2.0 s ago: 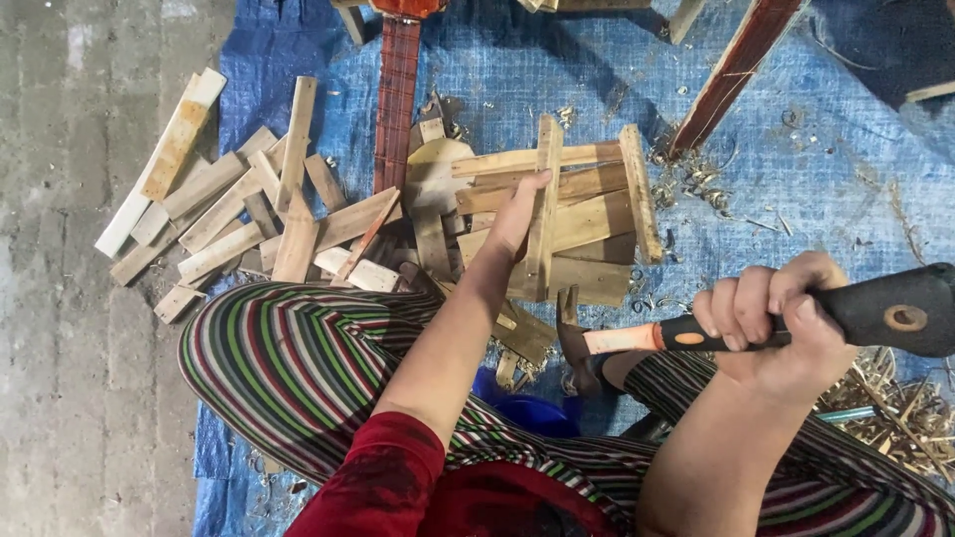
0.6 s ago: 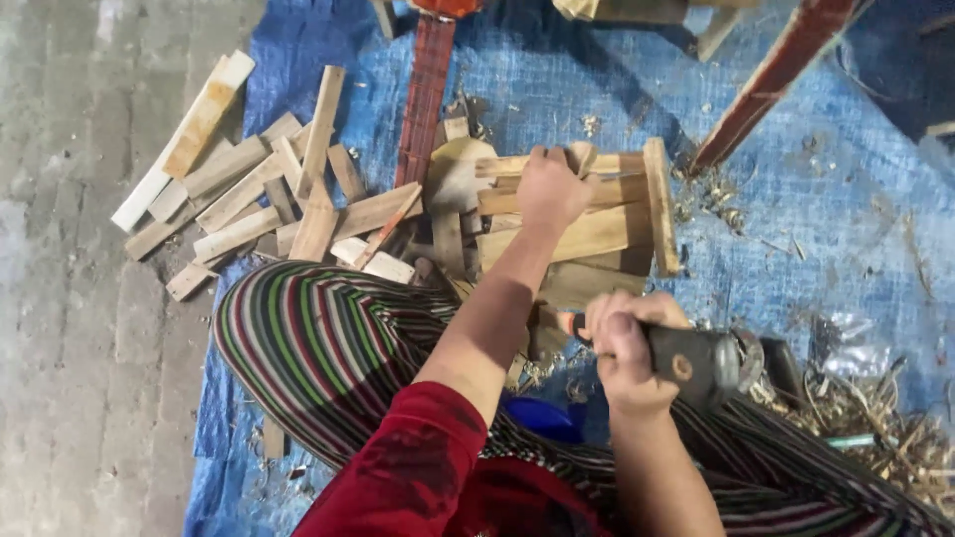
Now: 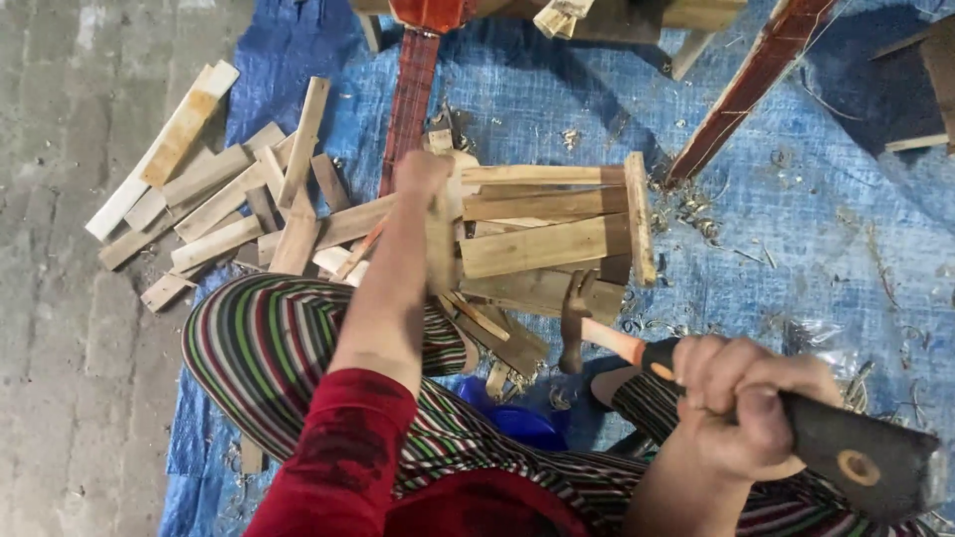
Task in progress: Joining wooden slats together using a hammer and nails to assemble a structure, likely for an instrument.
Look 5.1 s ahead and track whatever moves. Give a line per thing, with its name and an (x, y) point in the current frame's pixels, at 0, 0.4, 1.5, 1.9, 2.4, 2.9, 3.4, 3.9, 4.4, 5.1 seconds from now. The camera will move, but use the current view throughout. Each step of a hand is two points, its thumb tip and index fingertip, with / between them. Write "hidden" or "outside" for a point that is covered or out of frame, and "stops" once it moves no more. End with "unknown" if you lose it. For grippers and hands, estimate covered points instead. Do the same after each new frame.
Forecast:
claw hammer with black and orange handle: (671, 362) (702, 360) (586, 315) (475, 414) (470, 319) stops
short narrow wooden slat: (440, 224) (322, 205) stops
small clear plastic bag of nails: (818, 346) (818, 346) (818, 346) (818, 346) (818, 346) (827, 339) (831, 330) (851, 320) (745, 213) (574, 205)
left hand: (442, 162)/(440, 164) (511, 203)/(514, 212) (573, 233)/(565, 255) (583, 235)/(591, 246) (574, 258)/(582, 273) (587, 289)/(588, 303) (556, 282)/(555, 296) (609, 277)/(599, 287) (674, 235)/(685, 247) (558, 195)/(561, 205)
right hand: (753, 394)/(754, 394) (840, 392)/(827, 397) (590, 297)/(593, 293) (489, 445)/(469, 422) (798, 355)/(800, 358) (828, 354)/(877, 353) (835, 342)/(855, 341) (898, 333)/(902, 322) (771, 226)/(779, 212) (602, 223)/(605, 210)

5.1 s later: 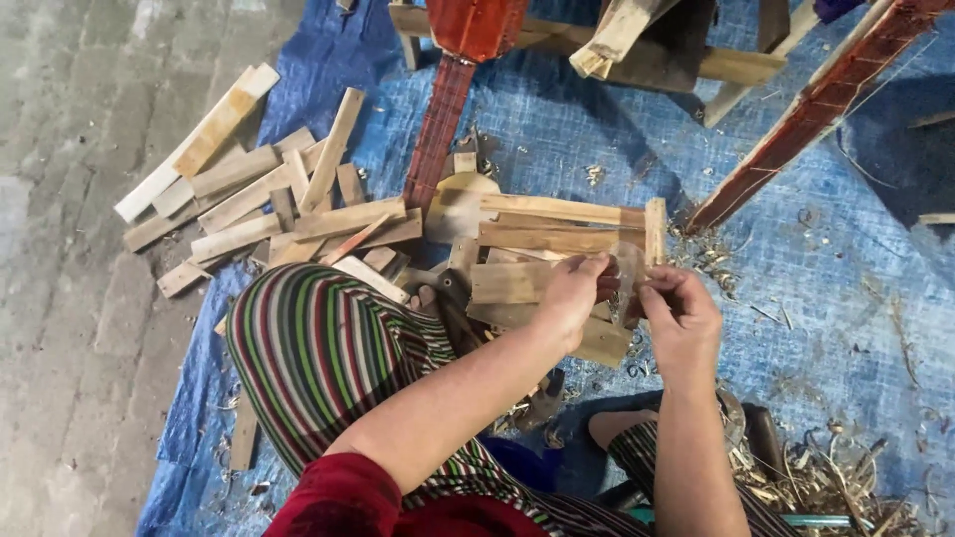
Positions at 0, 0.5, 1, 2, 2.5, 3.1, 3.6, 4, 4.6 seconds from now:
claw hammer with black and orange handle: (489, 346) (489, 346) (489, 346) (489, 346) (489, 346) (489, 346) (489, 346) (513, 366) (562, 323)
small clear plastic bag of nails: (627, 277) (624, 283) (692, 296) (721, 378) (728, 385) stops
left hand: (602, 254)/(603, 261) (613, 236)/(601, 266) (582, 217)/(607, 235) (482, 258)/(483, 260) (488, 240)/(490, 252) (493, 243)/(483, 247) (485, 251)/(489, 254) (466, 231)/(468, 233) (585, 262)/(570, 225)
right hand: (646, 287)/(651, 274) (641, 288)/(644, 277) (746, 299)/(753, 283) (732, 419)/(745, 422) (756, 412)/(782, 422) (686, 331)/(691, 335) (564, 376)/(571, 376) (544, 398)/(547, 373) (599, 339)/(593, 323)

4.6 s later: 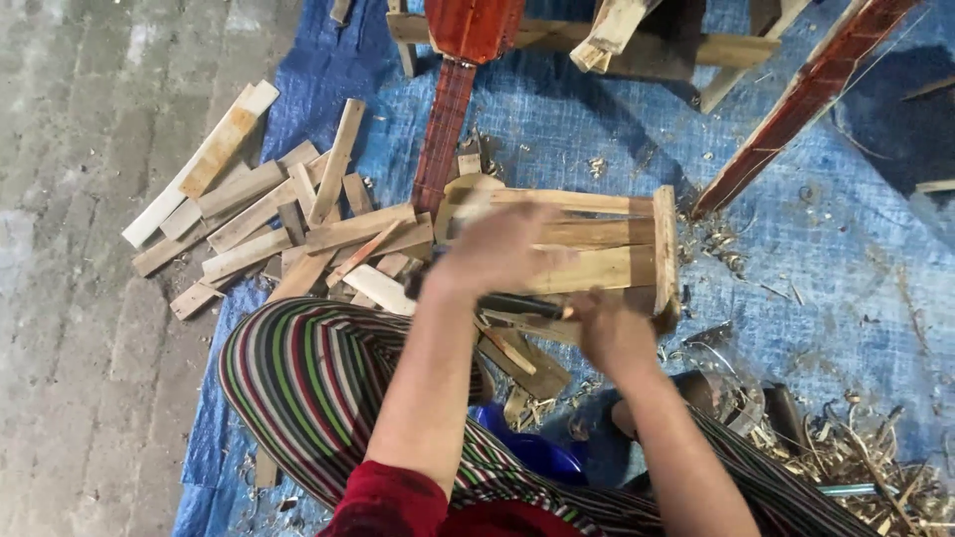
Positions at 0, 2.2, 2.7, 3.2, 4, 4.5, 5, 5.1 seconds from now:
claw hammer with black and orange handle: (549, 309) (469, 255) (460, 247) (493, 251) (501, 250) (494, 248) (504, 242) (541, 256)
left hand: (567, 247)/(551, 211) (545, 255)/(556, 231) (577, 265)/(573, 235) (558, 262)/(559, 240) (573, 269)/(571, 243) (593, 278)/(573, 226) (578, 258)/(577, 223) (600, 266)/(591, 221)
right hand: (587, 323)/(580, 308) (530, 279)/(519, 240) (536, 276)/(540, 234) (547, 271)/(555, 230) (556, 267)/(567, 230) (531, 276)/(521, 242) (569, 272)/(588, 230) (596, 279)/(628, 239)

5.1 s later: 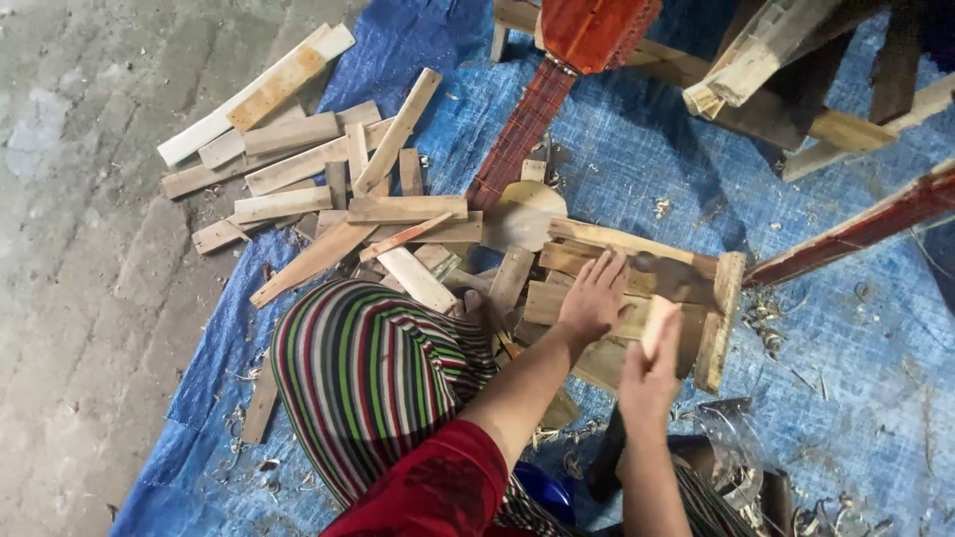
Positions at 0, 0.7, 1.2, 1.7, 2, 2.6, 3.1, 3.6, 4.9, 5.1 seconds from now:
claw hammer with black and orange handle: (639, 376) (751, 525) (753, 524) (736, 511) (799, 488) (762, 351) (752, 329) (763, 342) (696, 413) (689, 429)
panel of joined wooden slats: (639, 295) (616, 291) (828, 244) (616, 291) (598, 294) (580, 294) (580, 301) (588, 311) (600, 300) (600, 300)
left hand: (625, 316)/(626, 268) (706, 362)/(688, 326) (688, 279)/(710, 220) (506, 263)/(509, 268) (501, 255)/(500, 277) (509, 268)/(483, 266) (510, 277)/(483, 267) (515, 271)/(496, 262) (670, 292)/(657, 264) (674, 284)/(662, 257)
right hand: (628, 340)/(671, 307) (793, 517)/(811, 502) (823, 533)/outside (819, 515)/(847, 491) (815, 497)/(777, 459) (773, 358)/(767, 361) (765, 328)/(769, 330) (812, 318)/(803, 324) (750, 407)/(745, 416) (748, 421)/(740, 435)

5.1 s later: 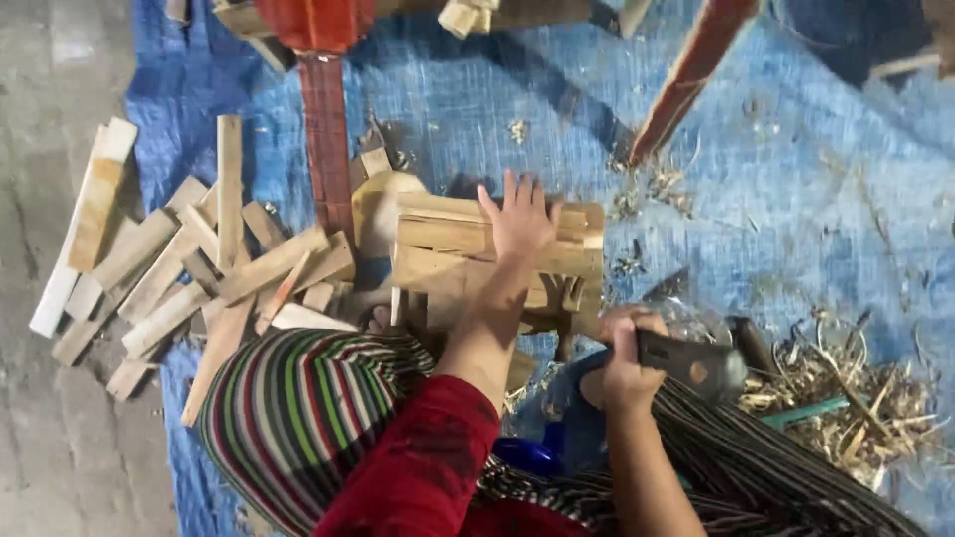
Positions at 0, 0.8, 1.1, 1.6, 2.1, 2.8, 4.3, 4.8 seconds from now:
claw hammer with black and orange handle: (627, 340) (682, 354) (606, 357) (534, 440) stops
panel of joined wooden slats: (485, 254) (485, 254) (485, 254) (485, 254) (485, 254) (485, 254) (497, 252) (509, 227)
left hand: (558, 213)/(538, 193) (566, 297)/(577, 293) (562, 278)/(560, 281) (574, 295)/(571, 294) (584, 323)/(584, 322) (539, 256)/(535, 251) (410, 241)/(394, 266) (451, 278)/(425, 232)
right hand: (626, 327)/(625, 343) (723, 338)/(709, 360) (604, 338)/(603, 360) (524, 439)/(513, 395) (592, 316)/(591, 318) (714, 325)/(711, 329) (659, 297)/(680, 288) (535, 294)/(548, 241)

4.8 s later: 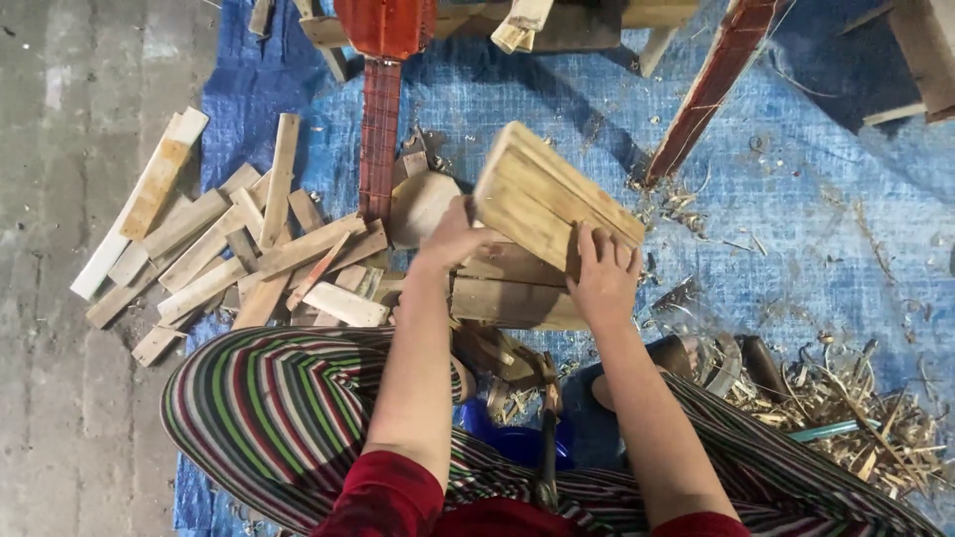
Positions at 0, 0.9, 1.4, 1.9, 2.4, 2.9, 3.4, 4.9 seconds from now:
claw hammer with black and orange handle: (549, 427) (549, 427) (549, 427) (549, 427) (549, 427) (549, 427) (609, 441) (603, 310)
panel of joined wooden slats: (555, 206) (605, 247) (613, 273) (620, 268) (564, 257) (531, 284) (565, 265) (576, 257)
left hand: (499, 247)/(475, 207) (511, 255)/(518, 205) (507, 264)/(522, 218) (527, 237)/(507, 179) (566, 253)/(552, 245) (512, 259)/(510, 253) (532, 255)/(530, 249) (494, 259)/(491, 266)
right hand: (569, 278)/(587, 225) (636, 241)/(682, 194) (631, 255)/(666, 232) (641, 296)/(647, 275) (541, 309)/(559, 269) (557, 392)/(585, 379) (603, 429)/(590, 432) (577, 308)/(587, 311)

